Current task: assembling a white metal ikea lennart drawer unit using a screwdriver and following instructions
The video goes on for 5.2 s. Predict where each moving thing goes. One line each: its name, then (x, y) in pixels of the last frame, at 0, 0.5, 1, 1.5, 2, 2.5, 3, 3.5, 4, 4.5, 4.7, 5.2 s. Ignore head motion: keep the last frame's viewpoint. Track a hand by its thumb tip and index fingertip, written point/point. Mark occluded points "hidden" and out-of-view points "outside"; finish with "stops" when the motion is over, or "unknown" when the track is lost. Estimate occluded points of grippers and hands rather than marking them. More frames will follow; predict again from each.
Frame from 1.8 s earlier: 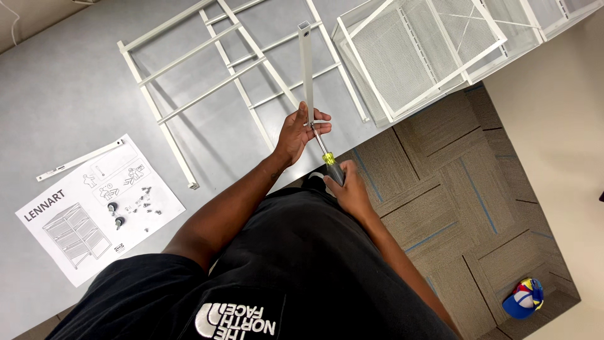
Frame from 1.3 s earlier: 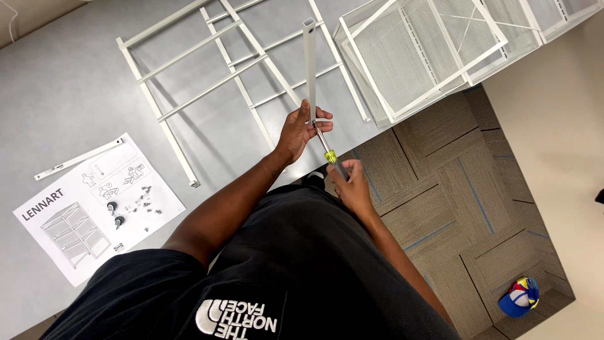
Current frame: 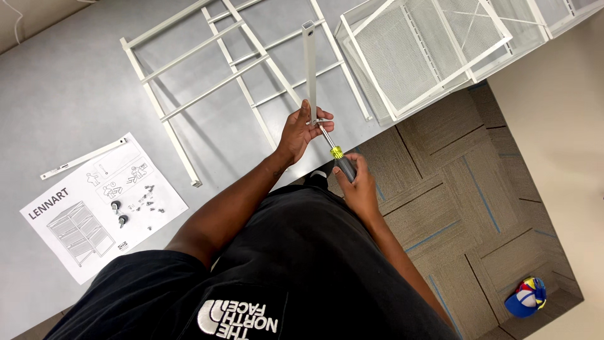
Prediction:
screwdriver with yellow and black handle: (337, 152) (339, 161) (356, 157) (359, 137) (366, 107) (370, 99) (388, 118) (394, 126) (397, 134) (401, 141) (402, 143) (393, 145)
short white metal crossbar: (311, 72) (312, 78) (319, 98) (316, 119) stops
small metal screw: (319, 124) hidden hidden hidden hidden hidden hidden hidden hidden hidden hidden (360, 127)
left hand: (303, 100)/(322, 115) (303, 103)/(323, 117) (307, 113)/(317, 119) (304, 114)/(317, 126) (296, 126)/(302, 124) (358, 117)/(356, 117) (361, 92)/(358, 84) (355, 98)/(351, 93) (353, 100)/(350, 98) (352, 101)/(350, 99) (353, 101)/(351, 100) (362, 121)/(358, 124)
right hand: (334, 168)/(346, 160) (338, 172)/(346, 167) (355, 166)/(356, 166) (353, 152)/(358, 146) (360, 120)/(367, 115) (367, 104)/(367, 107) (384, 127)/(381, 127) (390, 135)/(387, 135) (391, 142)/(389, 140) (395, 148)/(393, 146) (395, 149)/(392, 148) (385, 151)/(383, 150)

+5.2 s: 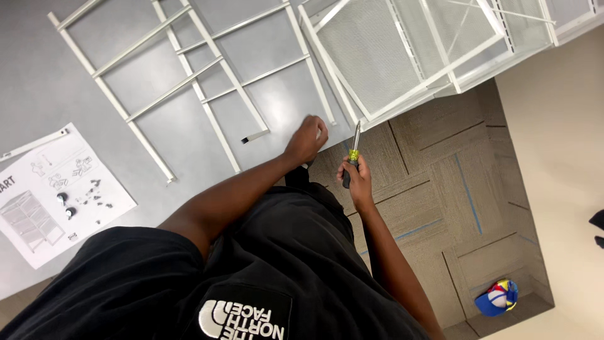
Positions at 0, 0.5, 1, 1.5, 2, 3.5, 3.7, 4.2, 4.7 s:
screwdriver with yellow and black handle: (354, 155) (302, 163) (262, 163) (250, 178) (253, 165) (193, 147) (178, 164) (183, 185) (191, 197)
short white metal crossbar: (256, 136) (256, 136) (256, 136) (256, 136) (256, 136) (187, 141) (94, 152) (48, 180) (40, 164)
left hand: (320, 127)/(316, 129) (249, 170)/(249, 169) (126, 189)/(130, 192) (90, 193)/(92, 193) (215, 145)/(214, 139) (200, 164)/(207, 165) (136, 174)/(155, 170) (81, 177)/(87, 168) (57, 153)/(82, 149)
right hand: (344, 161)/(343, 159) (295, 170)/(296, 169) (261, 172)/(264, 171) (250, 187)/(253, 184) (249, 150)/(259, 141) (191, 141)/(201, 139) (173, 161)/(181, 158) (180, 186)/(187, 181) (188, 196)/(196, 193)

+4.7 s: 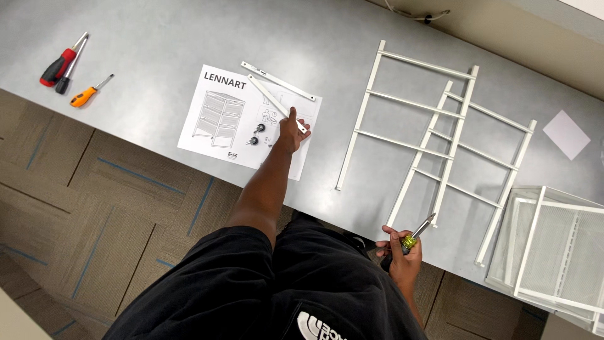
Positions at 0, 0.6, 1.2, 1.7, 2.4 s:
screwdriver with yellow and black handle: (410, 241) (398, 242) (343, 191) (308, 159) (320, 167)
left hand: (292, 108)/(298, 116) (316, 122)/(311, 125) (347, 195)/(346, 195) (308, 168)/(304, 158) (343, 180)/(340, 161)
right hand: (395, 234)/(398, 236) (391, 235)/(388, 237) (368, 217)/(367, 209) (362, 227)/(360, 217) (378, 242)/(376, 233)

